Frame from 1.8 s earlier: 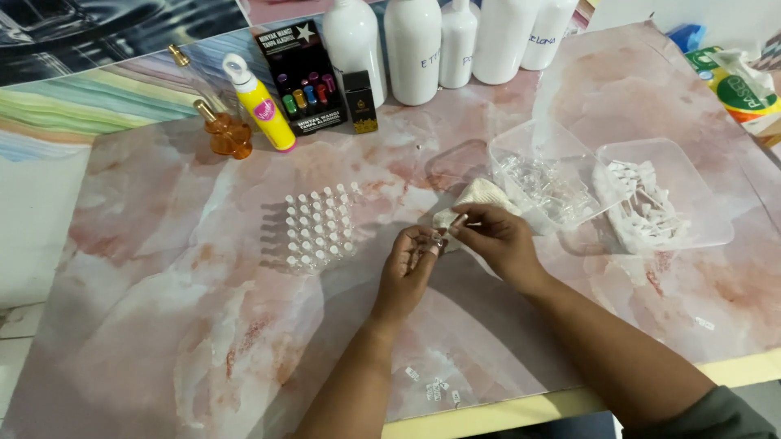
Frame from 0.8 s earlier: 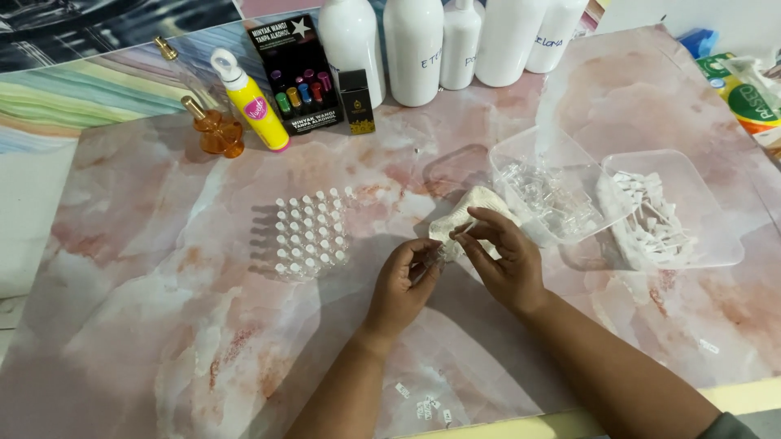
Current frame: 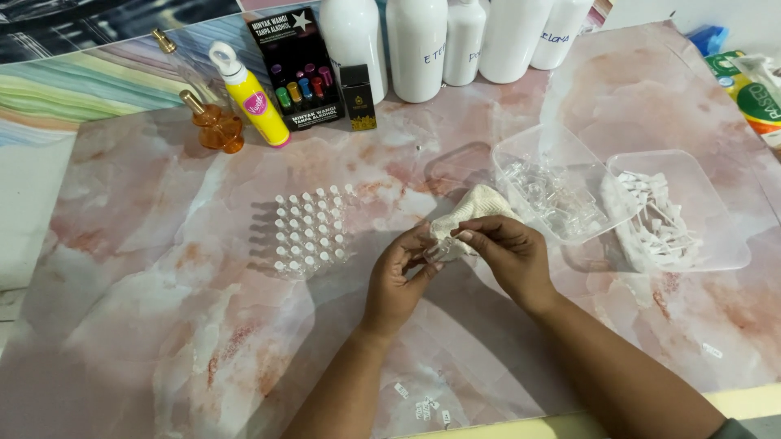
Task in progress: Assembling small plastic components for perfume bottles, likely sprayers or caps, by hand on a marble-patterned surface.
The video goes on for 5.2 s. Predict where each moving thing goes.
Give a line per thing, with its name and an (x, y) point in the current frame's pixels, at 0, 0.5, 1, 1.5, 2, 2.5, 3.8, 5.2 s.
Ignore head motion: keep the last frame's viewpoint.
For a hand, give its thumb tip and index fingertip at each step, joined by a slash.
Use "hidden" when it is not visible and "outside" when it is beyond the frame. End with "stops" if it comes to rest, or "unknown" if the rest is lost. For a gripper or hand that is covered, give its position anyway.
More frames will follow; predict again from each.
small clear vial: (428, 252) (411, 247) (416, 240) (431, 251) (420, 246) (432, 254) (421, 252) (428, 255)
thin white plastic stick: (449, 237) (433, 239) (439, 236) (448, 245) (430, 242) (443, 250) (431, 249) (432, 249)
left hand: (443, 264)/(429, 225) (427, 255)/(409, 221) (423, 249)/(417, 234) (437, 255)/(432, 236) (425, 252)/(421, 235) (441, 265)/(431, 242) (433, 259)/(424, 228) (443, 269)/(432, 244)
right hand: (461, 231)/(461, 224) (452, 238)/(455, 237) (456, 234)/(452, 237) (456, 240)/(454, 232) (451, 243)/(450, 230) (460, 234)/(457, 238) (449, 237)/(441, 239) (444, 244)/(439, 240)

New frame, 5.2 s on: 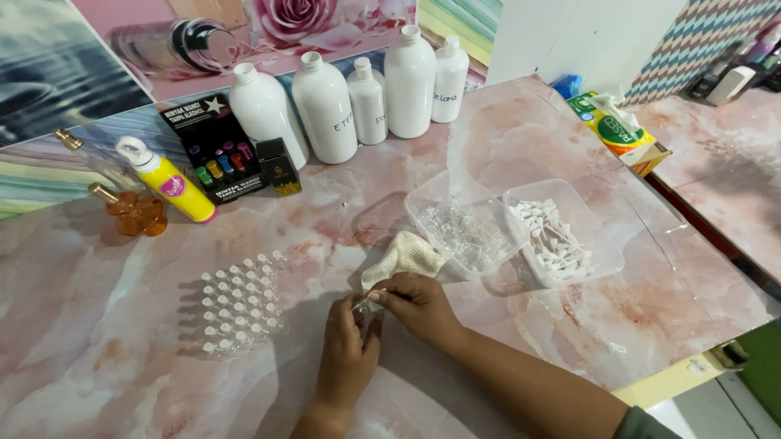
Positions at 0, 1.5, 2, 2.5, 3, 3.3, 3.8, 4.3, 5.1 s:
small clear vial: (362, 307) (359, 325) (364, 320) (361, 317) (363, 313) (366, 317) (365, 310) (361, 311) (369, 311)
thin white plastic stick: (364, 301) hidden (367, 319) (366, 314) (364, 309) (366, 306) (369, 302) hidden hidden
left hand: (379, 319)/(365, 296) (386, 328)/(370, 331) (383, 317)/(369, 316) (365, 324)/(372, 314) (368, 321)/(366, 296) (374, 319)/(370, 312) (368, 320)/(372, 298) (369, 318)/(367, 294) (374, 318)/(374, 300)
right hand: (373, 296)/(368, 292) (373, 308)/(362, 307) (376, 308)/(381, 316) (370, 310)/(369, 303) (368, 301)/(362, 300) (373, 307)/(373, 303) (375, 301)/(370, 292) stops

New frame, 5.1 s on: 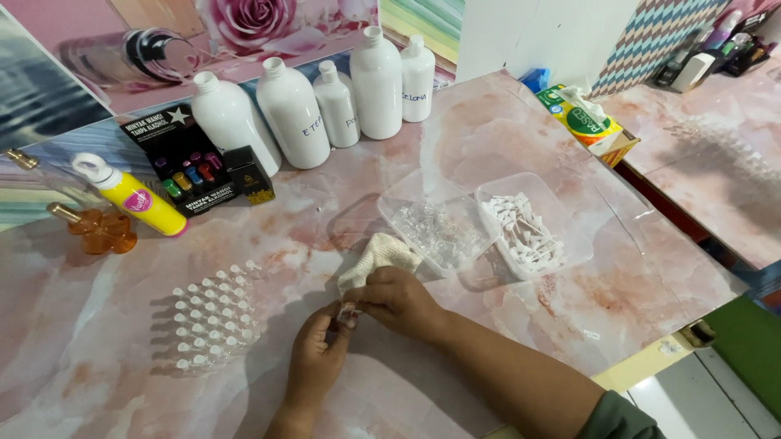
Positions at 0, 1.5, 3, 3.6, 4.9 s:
small clear vial: (347, 315) (341, 309) (304, 293) (354, 316) hidden
thin white plastic stick: hidden (349, 309) (363, 326) stops
cream cloth: (377, 260) (377, 260) (379, 258) (376, 268) (352, 305)
left hand: (352, 320)/(351, 302) (349, 314)/(338, 297) (302, 299)/(312, 289) (363, 317)/(358, 300) (354, 316)/(349, 293)
right hand: (351, 304)/(345, 293) (358, 296)/(358, 297) (357, 307)/(345, 283) (385, 308)/(388, 296) (351, 314)/(354, 287)

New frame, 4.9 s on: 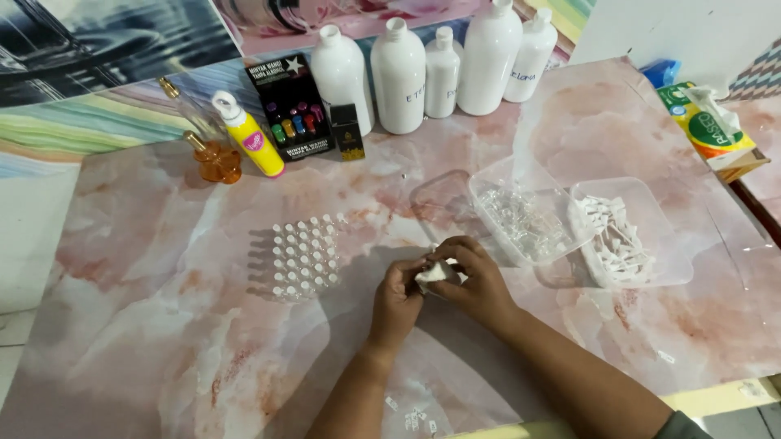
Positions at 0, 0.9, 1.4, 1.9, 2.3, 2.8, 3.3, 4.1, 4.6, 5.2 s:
small clear vial: hidden hidden hidden hidden hidden (440, 285) (403, 261) stops
cream cloth: (437, 274) (424, 286) (427, 279) (409, 276) (414, 283) (508, 298) stops
left hand: (427, 283)/(427, 261) (422, 278)/(427, 260) (420, 272)/(416, 257) (385, 264)/(400, 256) (400, 266)/(412, 260) (451, 292)/(447, 269) (400, 271)/(394, 245) (475, 267)/(471, 236) (633, 217)/(607, 215) (642, 293)/(644, 257)
right hand: (428, 281)/(435, 258) (428, 269)/(429, 257) (433, 262)/(429, 254) (430, 261)/(426, 247) (421, 284)/(422, 269) (441, 255)/(439, 238) (419, 274)/(414, 232) (486, 278)/(479, 247) (617, 242)/(618, 220) (643, 218)/(649, 209)

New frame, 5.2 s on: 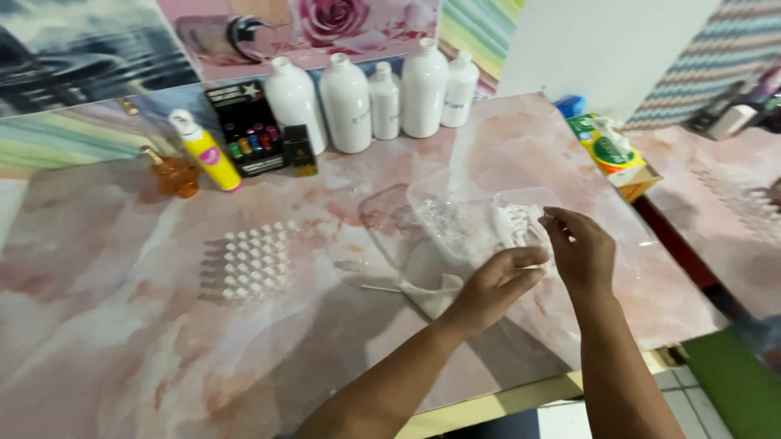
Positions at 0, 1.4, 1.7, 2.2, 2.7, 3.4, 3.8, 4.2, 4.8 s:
small clear vial: (350, 265) (368, 260) (369, 260) (364, 261) (367, 263) (364, 262) (361, 261) (362, 262) (360, 256)
white plastic applicator cap: (538, 238) (380, 253) (380, 260) (367, 242) (379, 259) (373, 257) stops
left hand: (540, 273)/(542, 245) (372, 269)/(374, 247) (375, 268)/(376, 245) (378, 272)/(363, 239) (376, 271)/(370, 256) (373, 268)/(371, 252) (373, 267)/(365, 252) (375, 269)/(367, 252) (367, 263)/(365, 248)
right hand: (547, 218)/(550, 210) (386, 260)/(390, 250) (385, 258)/(391, 251) (377, 268)/(378, 259) (384, 268)/(384, 253) (378, 266)/(376, 253) (381, 267)/(382, 254) (380, 268)/(378, 254) (386, 260)/(380, 245)

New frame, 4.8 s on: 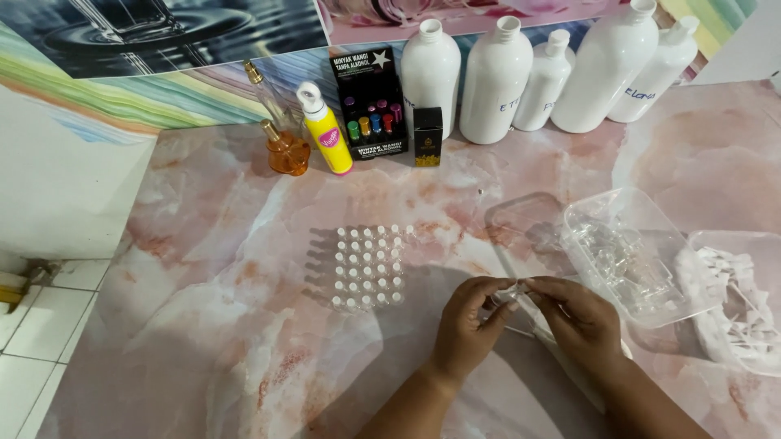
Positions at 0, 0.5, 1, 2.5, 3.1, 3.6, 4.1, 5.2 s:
small clear vial: (505, 294) (506, 296) (513, 296) (505, 302) (508, 301) (513, 304) (512, 299) (428, 246)
white plastic applicator cap: (520, 287) (524, 295) (525, 290) (518, 295) (514, 289) (518, 290) (510, 279) (429, 234)
left hand: (513, 304)/(512, 283) (509, 305)/(509, 285) (515, 307)/(513, 285) (514, 307)/(508, 287) (518, 307)/(511, 292) (515, 310)/(512, 301) (508, 304)/(497, 263) (446, 267)/(415, 260)
right hand: (533, 300)/(531, 282) (530, 299)/(529, 286) (534, 300)/(526, 279) (518, 293)/(519, 287) (511, 321)/(523, 278) (510, 313)/(529, 277) (505, 319)/(517, 275) (440, 255)/(431, 238)

